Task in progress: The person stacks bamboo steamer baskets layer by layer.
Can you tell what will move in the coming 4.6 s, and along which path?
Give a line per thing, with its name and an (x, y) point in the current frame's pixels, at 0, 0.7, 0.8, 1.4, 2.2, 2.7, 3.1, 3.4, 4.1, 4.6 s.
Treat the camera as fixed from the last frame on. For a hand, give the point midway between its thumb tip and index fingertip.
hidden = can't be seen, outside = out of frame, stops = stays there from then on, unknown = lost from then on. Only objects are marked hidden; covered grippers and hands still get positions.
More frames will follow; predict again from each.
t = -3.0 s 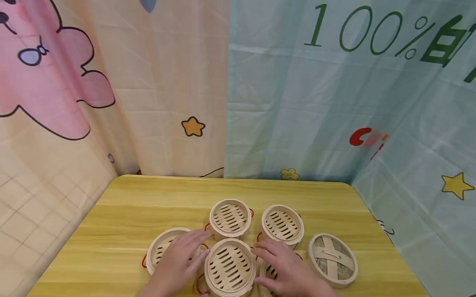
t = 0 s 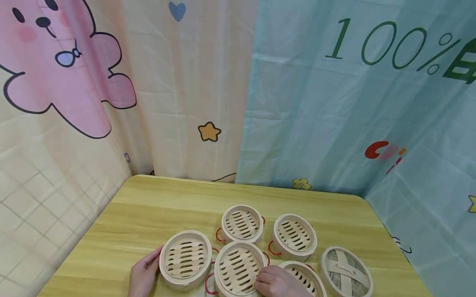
bamboo steamer basket with red handles: (239, 270) (237, 266) (235, 261) (204, 248) (186, 247) stops
right hand: (253, 296) (252, 295) (250, 287) (222, 262) (203, 260) (201, 261) (201, 262) (201, 262) (196, 266) (192, 272)

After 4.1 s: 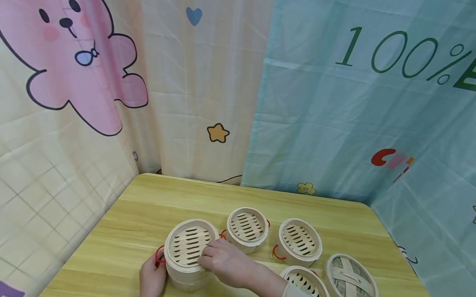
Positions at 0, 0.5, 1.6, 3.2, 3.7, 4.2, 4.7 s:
bamboo steamer basket with red handles: (191, 247) (191, 248) (190, 248) (187, 276) stops
bamboo steamer basket with red handles: (304, 284) (304, 284) (304, 284) hidden (302, 291) (295, 286) (276, 256)
left hand: (164, 256) (162, 255) (162, 255) (159, 241) stops
right hand: (203, 265) (198, 271) (195, 271) unknown

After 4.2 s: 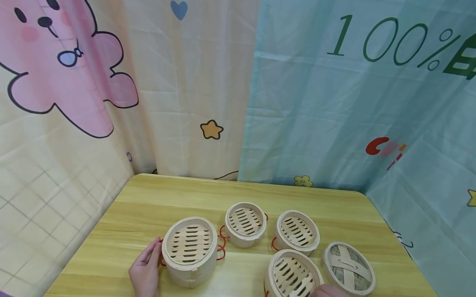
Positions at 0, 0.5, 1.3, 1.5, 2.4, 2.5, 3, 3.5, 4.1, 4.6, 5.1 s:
bamboo steamer basket with red handles: (294, 276) (275, 251) (200, 229) (187, 231) stops
right hand: outside (284, 286) (215, 252) (201, 251) (200, 251) (200, 252) (196, 255) (207, 237) (206, 239) (205, 243) (203, 246)

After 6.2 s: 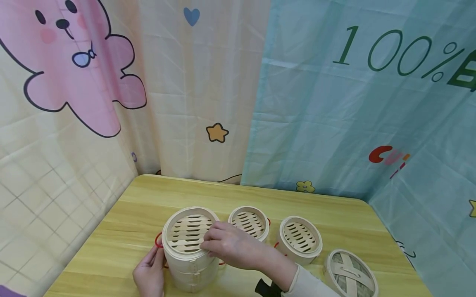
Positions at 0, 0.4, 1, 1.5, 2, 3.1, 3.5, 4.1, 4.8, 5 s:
bamboo steamer basket with red handles: (190, 236) (191, 235) (191, 235) (191, 234) (186, 262) stops
bamboo steamer basket with red handles: (249, 224) (249, 224) (249, 224) (249, 224) (249, 224) (250, 219) (249, 196) (204, 194) (188, 216) (186, 217)
left hand: (159, 246) (159, 246) (159, 245) (151, 240) (146, 230) (158, 230) stops
right hand: (203, 253) (203, 253) (203, 252) (212, 244) (254, 240) (260, 235) (257, 214) (221, 213) (206, 232) (204, 233)

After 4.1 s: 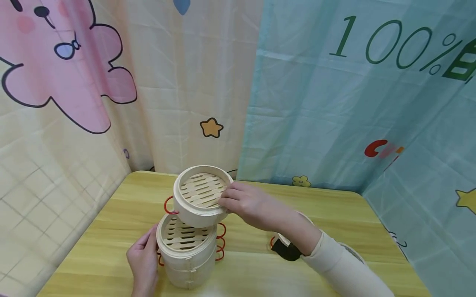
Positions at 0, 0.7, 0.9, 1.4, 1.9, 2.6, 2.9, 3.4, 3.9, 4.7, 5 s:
bamboo steamer basket with red handles: (204, 193) (186, 215) (184, 216) stops
left hand: (154, 228) (156, 229) (155, 231) (155, 230) (154, 231) (154, 231) (153, 229) (152, 229) (154, 230) (131, 221) (134, 215)
right hand: (220, 209) (205, 229) (203, 230) (204, 233) (202, 236) (199, 237) (197, 238) (191, 241) (190, 241) (281, 231) (309, 240)

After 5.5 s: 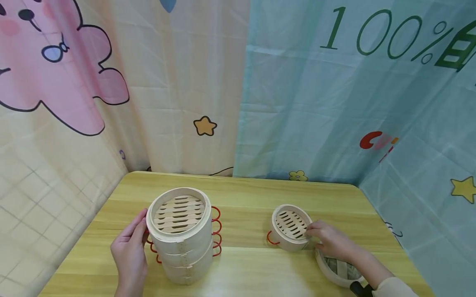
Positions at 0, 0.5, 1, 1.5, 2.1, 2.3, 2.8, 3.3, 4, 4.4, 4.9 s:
bamboo steamer basket with red handles: (291, 227) (290, 226) (285, 205) (248, 172) (195, 174) (182, 182) (177, 193) (176, 197) stops
right hand: (310, 241) (305, 239) (294, 222) (261, 192) (208, 193) (196, 200) (189, 209) (188, 215) (186, 220) (181, 222) (223, 207)

